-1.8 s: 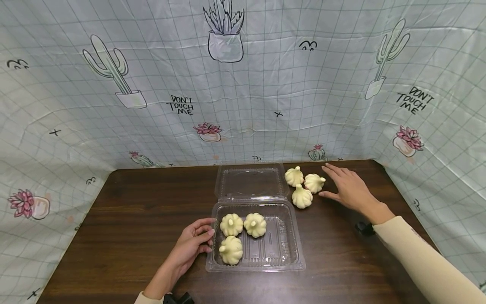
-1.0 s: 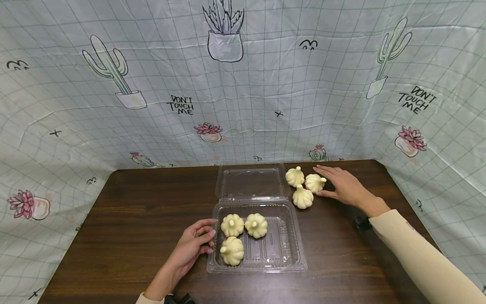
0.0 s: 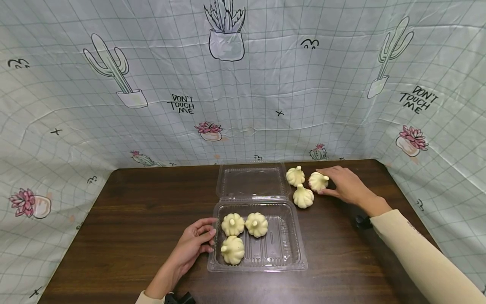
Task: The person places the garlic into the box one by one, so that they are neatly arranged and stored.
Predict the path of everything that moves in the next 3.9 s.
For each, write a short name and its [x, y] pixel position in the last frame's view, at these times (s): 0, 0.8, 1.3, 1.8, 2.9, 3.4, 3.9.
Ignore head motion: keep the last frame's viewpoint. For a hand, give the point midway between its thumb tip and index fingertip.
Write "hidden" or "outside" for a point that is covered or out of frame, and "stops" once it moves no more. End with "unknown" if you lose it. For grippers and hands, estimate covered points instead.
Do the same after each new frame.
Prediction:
white garlic bulb: [318, 182] [322, 180] [303, 195] [283, 221] [264, 249] [261, 251] [259, 252]
right hand: [319, 181] [321, 180] [305, 193] [285, 220] [266, 248] [263, 250] [261, 251]

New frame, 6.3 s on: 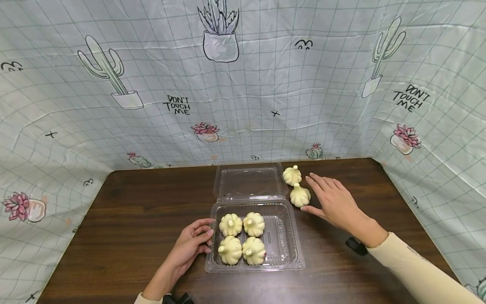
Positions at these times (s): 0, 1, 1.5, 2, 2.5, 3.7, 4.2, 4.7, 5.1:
white garlic bulb: [300, 197] [300, 197] [300, 196] [302, 198] [304, 197] [282, 214] [279, 220] stops
right hand: [303, 191] [300, 193] [300, 196] [302, 197] [304, 195] [283, 214] [279, 218] stops

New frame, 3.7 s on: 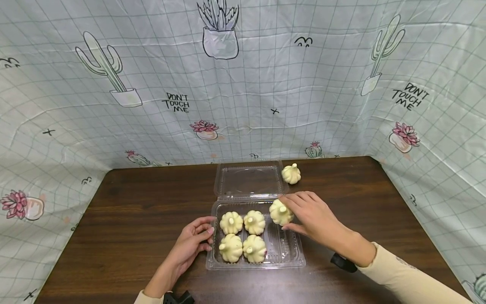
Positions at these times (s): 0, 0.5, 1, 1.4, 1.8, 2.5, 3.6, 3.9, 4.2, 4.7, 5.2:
white garlic bulb: [281, 212] [278, 218] [277, 219] stops
right hand: [282, 212] [279, 216] [277, 217] [276, 218] [276, 219] [278, 221] [279, 216] [286, 200] [296, 186] [306, 176] [304, 174]

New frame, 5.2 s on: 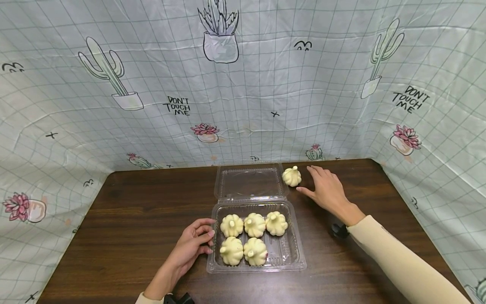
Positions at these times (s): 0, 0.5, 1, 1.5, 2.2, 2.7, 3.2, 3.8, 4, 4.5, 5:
white garlic bulb: [292, 177] [292, 177] [291, 177] [294, 177] [304, 184] [297, 196] [288, 211] [283, 234] [282, 239] [281, 245] [281, 246]
right hand: [304, 177] [298, 175] [293, 175] [296, 176] [305, 182] [297, 194] [287, 211] [281, 232] [281, 239] [280, 244] [281, 244]

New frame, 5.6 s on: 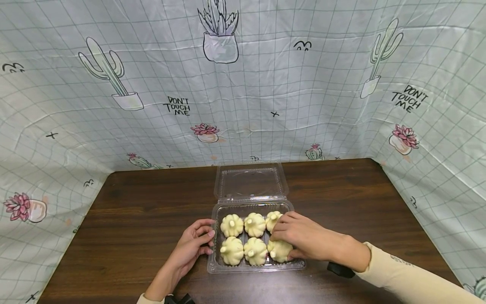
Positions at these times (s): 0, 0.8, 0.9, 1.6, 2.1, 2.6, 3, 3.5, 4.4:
right hand: [281, 247] [281, 245] [282, 244] [292, 232] [297, 220] [300, 203] [299, 190] [292, 186] [285, 186]

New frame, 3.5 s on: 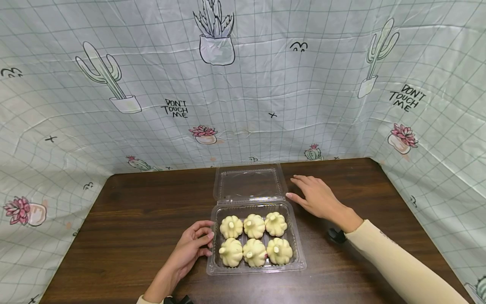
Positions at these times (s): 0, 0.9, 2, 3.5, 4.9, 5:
clear plastic hinged box lid: [250, 182] [250, 182] [250, 179] [248, 167] [251, 190] [252, 199]
right hand: [291, 186] [284, 187] [284, 186] [285, 186] [293, 197] [296, 198]

